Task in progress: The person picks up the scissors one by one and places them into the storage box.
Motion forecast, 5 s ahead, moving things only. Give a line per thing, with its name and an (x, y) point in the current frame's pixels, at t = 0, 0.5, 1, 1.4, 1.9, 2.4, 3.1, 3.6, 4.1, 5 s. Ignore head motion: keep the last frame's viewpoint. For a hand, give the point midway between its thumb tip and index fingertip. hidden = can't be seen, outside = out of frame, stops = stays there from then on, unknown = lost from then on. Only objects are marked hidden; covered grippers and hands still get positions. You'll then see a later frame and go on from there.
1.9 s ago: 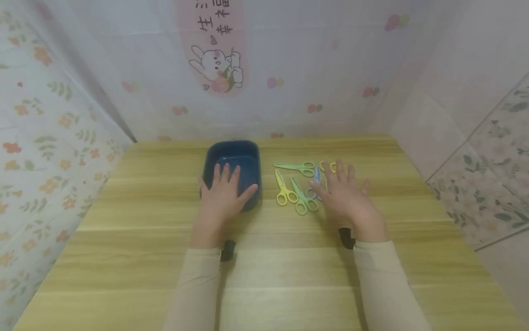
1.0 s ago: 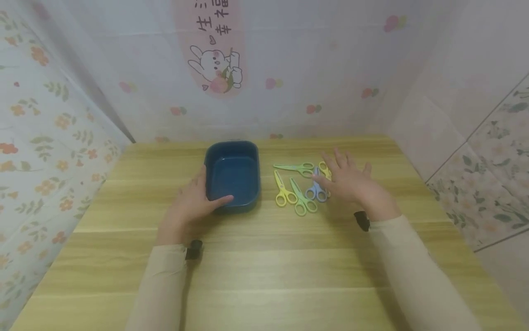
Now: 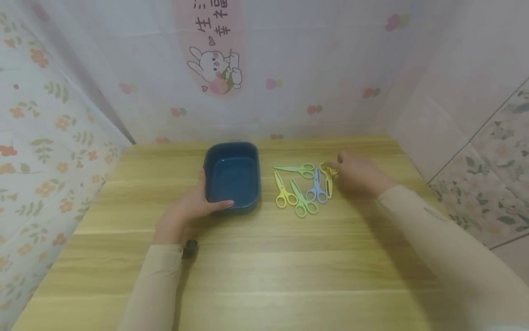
yellow scissors: (329, 177) (329, 178) (340, 175) (334, 169) (333, 169) (334, 169) (328, 171) (328, 173) (329, 172) (320, 148)
right hand: (333, 171) (336, 173) (354, 178) (344, 183) (339, 167) (338, 176) (336, 179) (339, 180) (336, 180) (327, 154)

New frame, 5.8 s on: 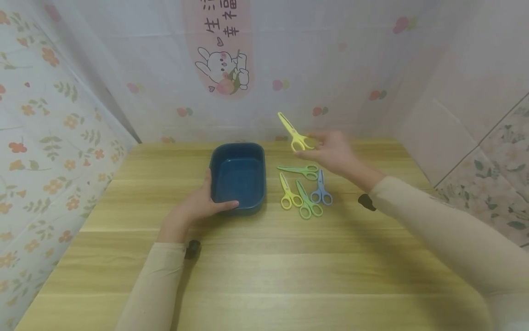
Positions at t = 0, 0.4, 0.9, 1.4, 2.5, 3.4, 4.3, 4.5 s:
yellow scissors: (296, 136) (268, 139) (247, 153) (239, 172) (236, 194) stops
right hand: (301, 145) (274, 148) (253, 161) (245, 178) (245, 187) (274, 164) (316, 182) (318, 186)

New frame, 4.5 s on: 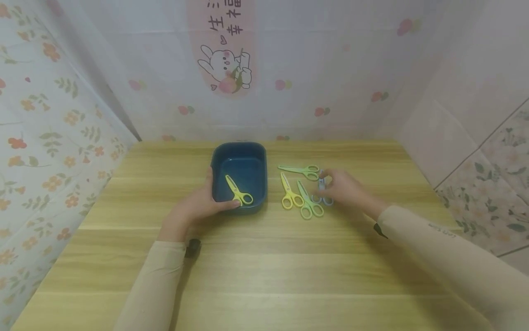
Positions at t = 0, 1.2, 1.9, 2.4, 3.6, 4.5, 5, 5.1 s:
blue scissors: (322, 188) (329, 186) (329, 185) (329, 186) (310, 160) (263, 159) (247, 165) (245, 168)
right hand: (319, 186) (336, 186) (335, 195) (335, 196) (315, 171) (267, 167) (254, 172) (252, 175)

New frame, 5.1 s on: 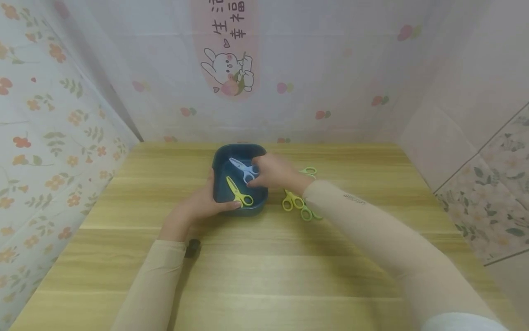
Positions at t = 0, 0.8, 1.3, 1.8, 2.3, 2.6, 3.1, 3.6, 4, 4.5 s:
blue scissors: (246, 169) (242, 179) stops
green scissors: (308, 209) (308, 209) (308, 209) (308, 209) (308, 209) (308, 209) (311, 200) (313, 201) (314, 200) (322, 192)
right hand: (253, 177) (252, 183) (247, 175) (261, 157) (294, 170) (307, 184) (312, 213) (313, 222) (312, 221) (322, 208)

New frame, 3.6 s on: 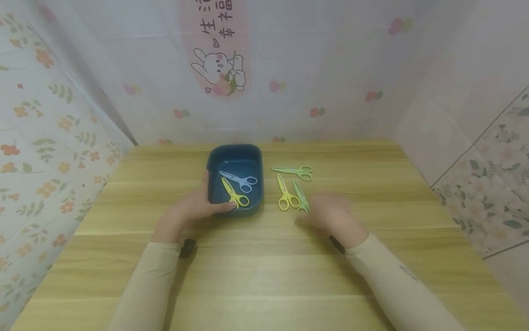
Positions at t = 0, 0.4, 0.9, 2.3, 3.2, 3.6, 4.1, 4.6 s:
green scissors: (303, 200) (303, 199) (310, 192) (277, 158) (242, 147) (235, 146) (229, 152) (236, 160)
right hand: (308, 221) (307, 220) (317, 206) (291, 169) (256, 156) (249, 153) (240, 158) (246, 163)

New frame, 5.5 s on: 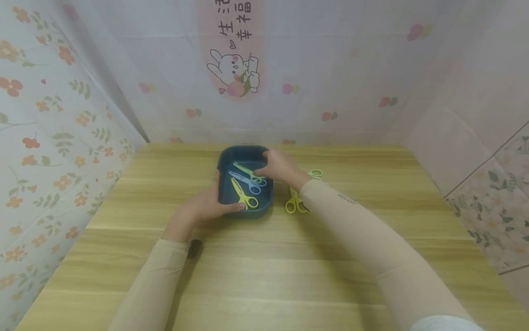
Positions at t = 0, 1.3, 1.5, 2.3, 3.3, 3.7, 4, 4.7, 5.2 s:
green scissors: (312, 175) (312, 175) (312, 175) (312, 175) (309, 172) (309, 173) (310, 173) (309, 158) (303, 154)
right hand: (261, 164) (287, 143) (296, 150) (316, 172) (317, 176) (317, 177) (318, 177) (317, 162) (311, 157)

